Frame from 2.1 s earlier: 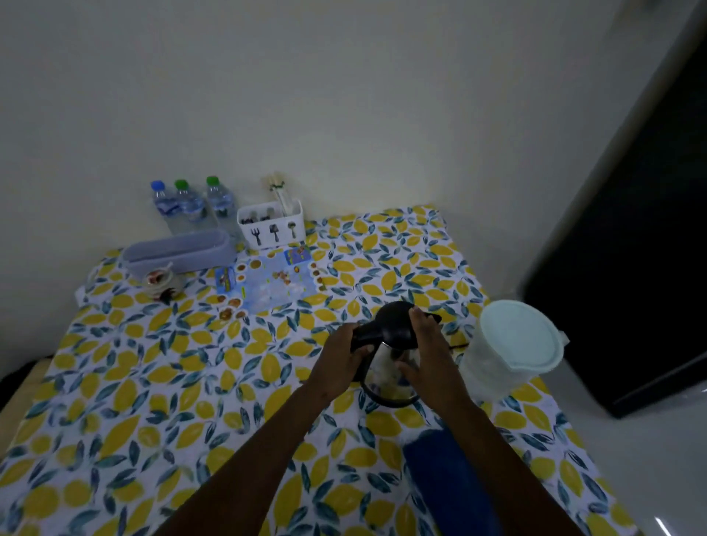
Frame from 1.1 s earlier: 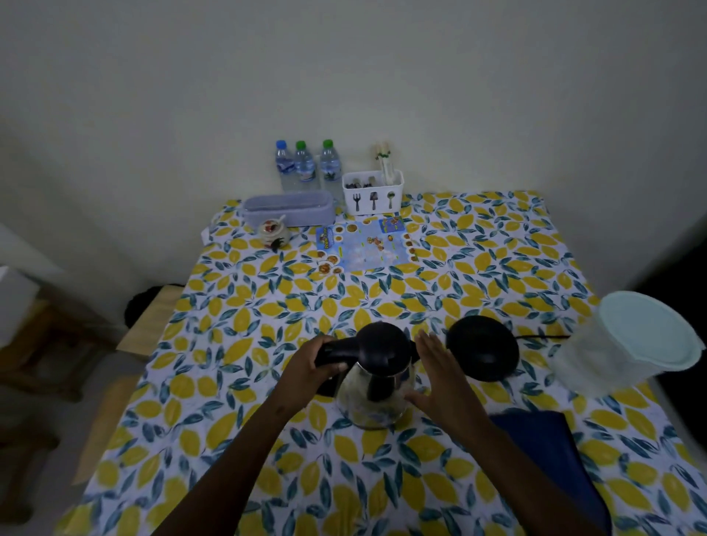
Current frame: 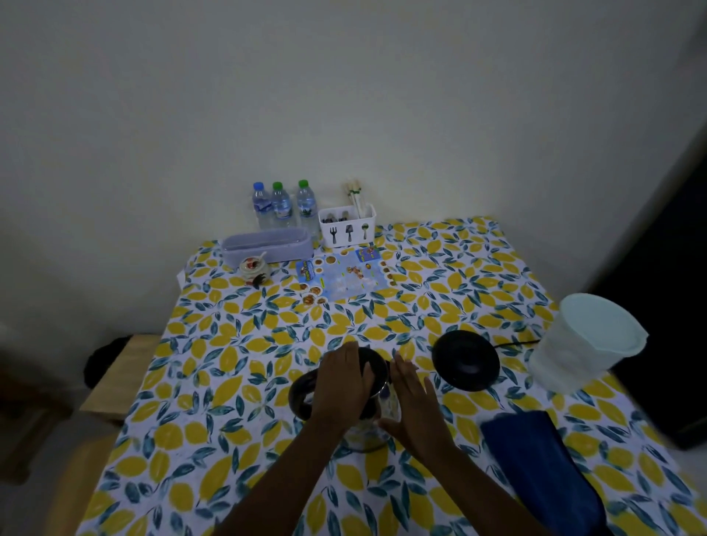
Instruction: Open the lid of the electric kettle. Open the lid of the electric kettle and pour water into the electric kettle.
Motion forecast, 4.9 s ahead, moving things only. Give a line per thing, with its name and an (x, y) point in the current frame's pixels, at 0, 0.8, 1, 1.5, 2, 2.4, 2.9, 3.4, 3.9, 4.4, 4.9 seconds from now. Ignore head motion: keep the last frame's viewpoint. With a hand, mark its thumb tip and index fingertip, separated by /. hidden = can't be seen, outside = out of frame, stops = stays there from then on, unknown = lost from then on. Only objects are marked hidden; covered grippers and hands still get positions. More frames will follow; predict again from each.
steel electric kettle with black lid and handle: (366, 404) (360, 403) (355, 394) stops
translucent pitcher with mint lid: (583, 344) (583, 344) (583, 344) (583, 344) (583, 344) (586, 336) (577, 341) (572, 346) (510, 350) (447, 351) (436, 351)
left hand: (367, 357)/(353, 335) (270, 368)/(278, 356) (282, 365)/(265, 342) (447, 372)/(438, 338) (614, 347)/(599, 320) (640, 363)/(621, 313) (624, 359)/(617, 317) (623, 367)/(615, 324) (564, 359)/(541, 315) (481, 354)/(462, 317) (465, 362)/(427, 311)
right hand: (371, 418)/(392, 362) (374, 421)/(391, 362) (375, 426)/(393, 372) (485, 421)/(514, 385) (650, 388)/(668, 375) (642, 324)/(630, 326) (625, 324)/(613, 330) (630, 334)/(626, 339) (556, 320)/(562, 326) (471, 305)/(477, 312) (445, 301)/(451, 302)

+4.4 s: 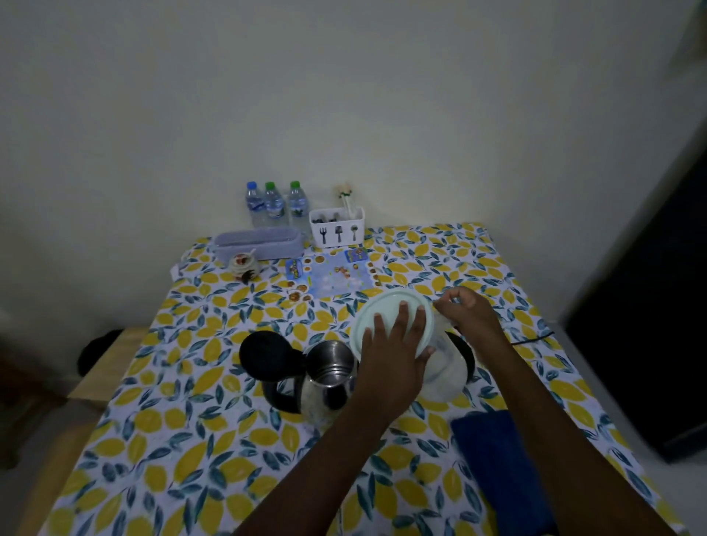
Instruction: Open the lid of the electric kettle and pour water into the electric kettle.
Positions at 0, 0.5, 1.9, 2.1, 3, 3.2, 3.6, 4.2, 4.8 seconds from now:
translucent pitcher with mint lid: (410, 343) (398, 342) (396, 331) (396, 331) (406, 346) (430, 343) (509, 339) (544, 338) (547, 345)
left hand: (433, 343)/(422, 310) (416, 349)/(389, 303) (407, 333)/(376, 293) (406, 334)/(374, 293) (435, 351)/(426, 306) (467, 354)/(462, 310) (541, 357)/(542, 320) (577, 370)/(569, 331) (547, 359)/(538, 335)
right hand: (433, 300)/(439, 306) (407, 295)/(414, 295) (394, 284)/(401, 282) (393, 283)/(400, 280) (441, 306)/(442, 311) (477, 313)/(476, 319) (565, 322)/(562, 326) (592, 325)/(585, 328) (596, 361)/(610, 343)

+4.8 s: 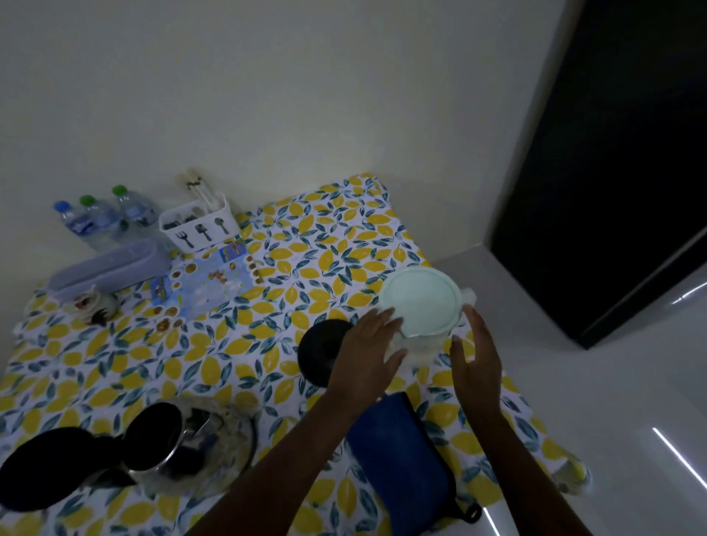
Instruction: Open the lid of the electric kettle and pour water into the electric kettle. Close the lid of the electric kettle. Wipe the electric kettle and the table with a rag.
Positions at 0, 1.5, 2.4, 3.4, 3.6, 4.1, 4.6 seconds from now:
steel electric kettle with black lid and handle: (186, 446) (181, 463) (197, 454) (180, 455) (180, 455) (181, 455) (172, 461)
blue rag: (401, 461) (401, 461) (401, 461) (403, 450) (372, 439) (210, 407) (183, 433)
left hand: (401, 351)/(393, 322) (122, 458)/(108, 410) (179, 441)/(175, 403) (305, 467)/(311, 440) (274, 454)/(282, 429) (152, 447)/(127, 428) (154, 466)/(136, 437)
right hand: (451, 339)/(466, 311) (200, 475)/(212, 402) (209, 469)/(212, 405) (385, 458)/(384, 427) (360, 441)/(357, 413) (191, 397)/(185, 375) (142, 416)/(153, 396)

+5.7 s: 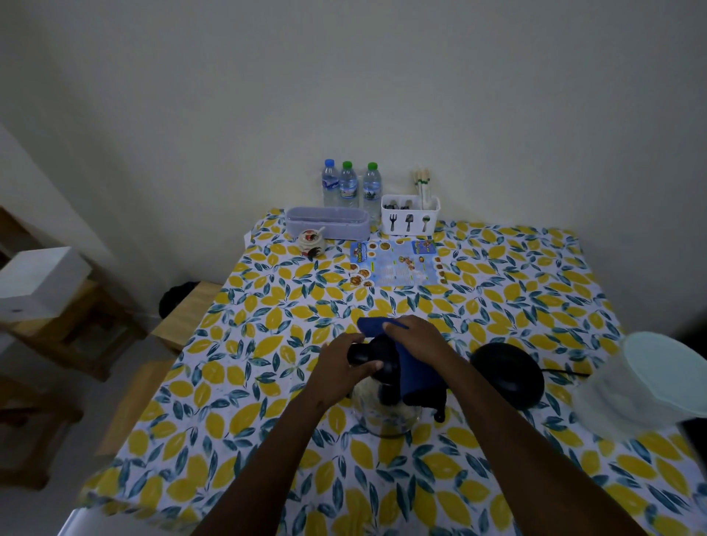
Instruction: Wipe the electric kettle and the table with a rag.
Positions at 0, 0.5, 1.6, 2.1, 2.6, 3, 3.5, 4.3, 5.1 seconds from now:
steel electric kettle with black lid and handle: (384, 387) (390, 382) (389, 379) (388, 381) (389, 379) (390, 343) (386, 339) stops
blue rag: (411, 365) (427, 377) (391, 405) (382, 426) (428, 435) (453, 419) (448, 411) (401, 450) (364, 436)
left hand: (382, 361)/(366, 341) (393, 355)/(378, 332) (381, 352)/(374, 332) (376, 355)/(371, 336) (365, 358)/(357, 349) (367, 331)/(359, 325) (349, 375)/(332, 353) (348, 485)/(319, 427) (349, 484)/(322, 429)
right hand: (384, 324)/(388, 337) (423, 343)/(413, 353) (361, 403)/(420, 395) (361, 426)/(413, 414) (425, 440)/(440, 422) (439, 430)/(455, 402) (420, 409)/(433, 392) (391, 480)/(385, 447) (350, 458)/(348, 429)

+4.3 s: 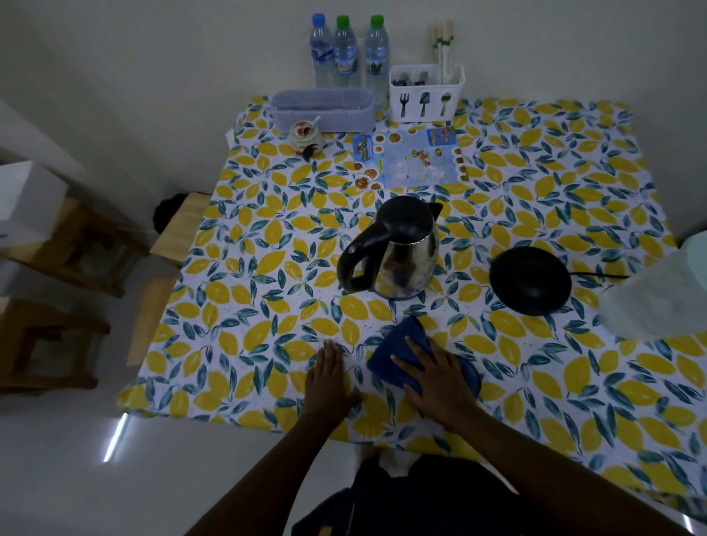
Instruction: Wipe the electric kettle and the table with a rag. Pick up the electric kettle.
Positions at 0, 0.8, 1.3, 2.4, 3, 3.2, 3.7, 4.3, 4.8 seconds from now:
steel electric kettle with black lid and handle: (401, 250) (401, 250) (401, 250) (401, 250) (401, 250) (401, 250) (400, 252) (408, 255) (527, 254)
blue rag: (418, 360) (379, 350) (471, 329) (580, 400) (610, 396) (600, 386) stops
left hand: (366, 392)/(333, 341) (366, 391)/(336, 343) (367, 392)/(334, 344) (457, 393)/(452, 351) (487, 376)/(479, 336) (471, 346)/(460, 311) (377, 263)/(358, 238) (392, 255)/(380, 253) (524, 234)/(507, 226)
right hand: (407, 386)/(400, 356) (366, 368)/(362, 342) (452, 333)/(456, 310) (545, 395)/(560, 374) (529, 384)/(544, 353) (502, 355)/(518, 316) (415, 273)/(430, 219) (410, 266)/(424, 212) (536, 266)/(584, 205)

